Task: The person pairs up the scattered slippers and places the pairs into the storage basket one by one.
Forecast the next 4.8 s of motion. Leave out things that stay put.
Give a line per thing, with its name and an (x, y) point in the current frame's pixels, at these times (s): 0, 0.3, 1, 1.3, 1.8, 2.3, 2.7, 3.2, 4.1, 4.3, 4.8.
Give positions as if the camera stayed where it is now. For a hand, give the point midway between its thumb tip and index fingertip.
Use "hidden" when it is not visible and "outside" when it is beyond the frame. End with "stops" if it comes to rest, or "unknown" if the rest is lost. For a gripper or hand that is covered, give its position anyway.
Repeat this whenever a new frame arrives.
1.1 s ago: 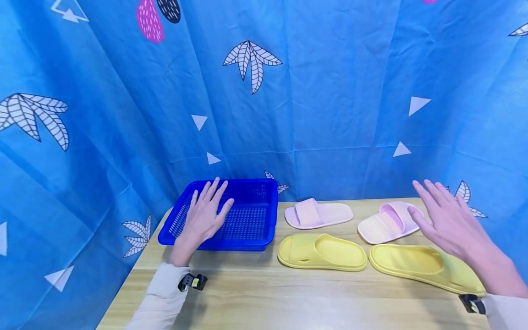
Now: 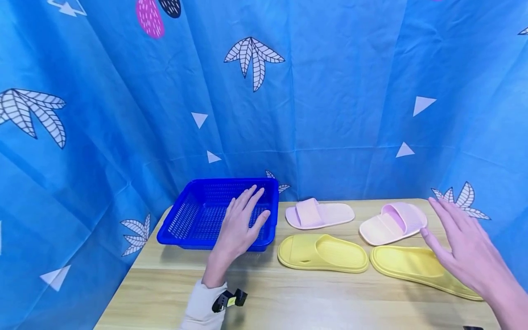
yellow slipper: (321, 253) (321, 253) (321, 253) (321, 253) (321, 253) (321, 253) (321, 253) (324, 252) (336, 238) (332, 234) (315, 223)
yellow slipper: (426, 268) (426, 268) (426, 268) (426, 268) (426, 268) (426, 268) (426, 268) (423, 266) (441, 255) (441, 251) (435, 237)
left hand: (262, 201) (275, 205) (303, 222) (310, 229) (319, 240) (320, 251) (319, 253) (319, 253) (326, 241) (322, 236) (303, 226)
right hand: (425, 215) (423, 219) (426, 236) (430, 241) (428, 251) (428, 262) (428, 269) (426, 272) (451, 263) (450, 257) (442, 242)

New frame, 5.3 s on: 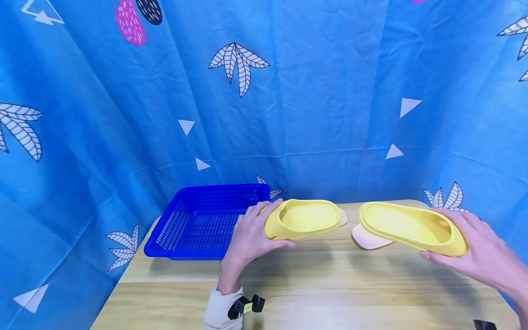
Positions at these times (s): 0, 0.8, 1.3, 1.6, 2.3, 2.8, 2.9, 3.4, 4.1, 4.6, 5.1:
yellow slipper: (418, 229) (401, 221) (396, 222) (385, 226) (376, 229) (375, 229) (372, 229) (364, 230) (352, 234) (344, 234) (344, 232)
left hand: (284, 224) (283, 220) (284, 221) (286, 223) (287, 226) (288, 226) (288, 226) (290, 227) (295, 231) stops
right hand: (427, 233) (412, 226) (404, 228) (394, 230) (394, 234) (393, 234) (390, 235) (380, 236) (370, 238) (364, 238) (361, 237)

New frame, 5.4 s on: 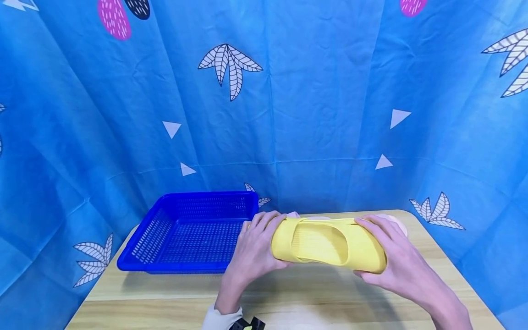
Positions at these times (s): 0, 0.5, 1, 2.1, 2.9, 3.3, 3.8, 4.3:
left hand: (288, 242) (289, 241) (288, 241) (294, 244) (297, 245) (297, 248) (274, 242) (231, 244)
right hand: (353, 249) (348, 248) (346, 248) (336, 249) (336, 250) (335, 251) (338, 249) (340, 248)

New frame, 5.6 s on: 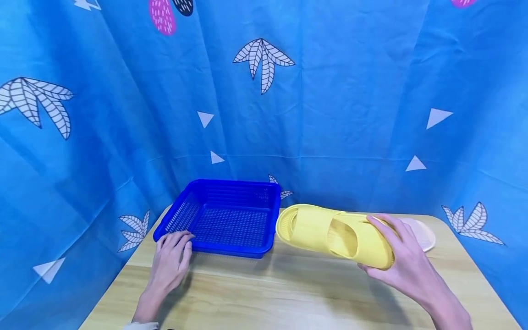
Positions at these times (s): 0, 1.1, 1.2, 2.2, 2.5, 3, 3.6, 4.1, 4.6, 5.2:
yellow slipper: (315, 228) (297, 205) (293, 204) (230, 188) (216, 189) (198, 201) (187, 215) (182, 223) (185, 225) (188, 226)
yellow slipper: (358, 239) (338, 216) (334, 215) (262, 192) (243, 190) (221, 198) (208, 209) (203, 220) (208, 225) (214, 228)
right hand: (359, 243) (341, 230) (338, 229) (284, 210) (268, 208) (246, 210) (231, 217) (228, 227) (234, 237) (236, 229)

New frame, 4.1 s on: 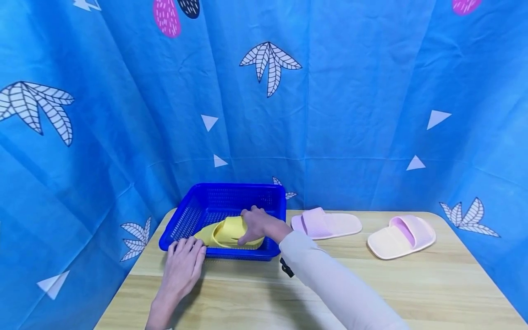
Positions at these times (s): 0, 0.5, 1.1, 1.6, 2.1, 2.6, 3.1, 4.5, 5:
yellow slipper: (210, 236) (213, 238) (217, 239) (230, 241) stops
yellow slipper: (232, 232) (237, 237) (243, 239) (263, 241) stops
left hand: (199, 250) (200, 250) (199, 250) (200, 250) (211, 241) (235, 232) (267, 226) (322, 217) (326, 214)
right hand: (236, 231) (242, 241) (244, 233) (255, 226) (273, 225) (299, 224) (328, 228) (382, 232) (391, 229)

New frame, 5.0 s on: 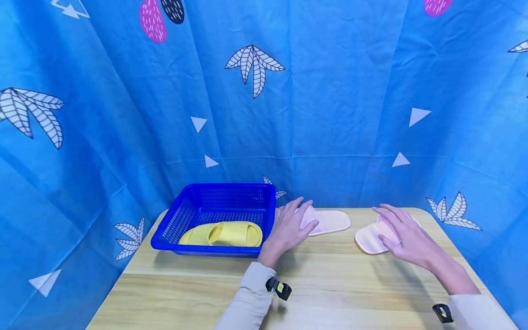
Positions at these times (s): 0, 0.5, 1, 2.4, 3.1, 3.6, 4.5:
pink slipper: (319, 220) (319, 220) (319, 220) (319, 220) (321, 218) (321, 222) (329, 236)
pink slipper: (382, 232) (382, 232) (382, 232) (382, 232) (385, 231) (389, 235) (403, 242)
left hand: (312, 211) (314, 214) (316, 216) (317, 220) (311, 219) (310, 221) (319, 220)
right hand: (374, 224) (381, 223) (387, 226) (391, 229) (390, 229) (395, 237) (402, 234)

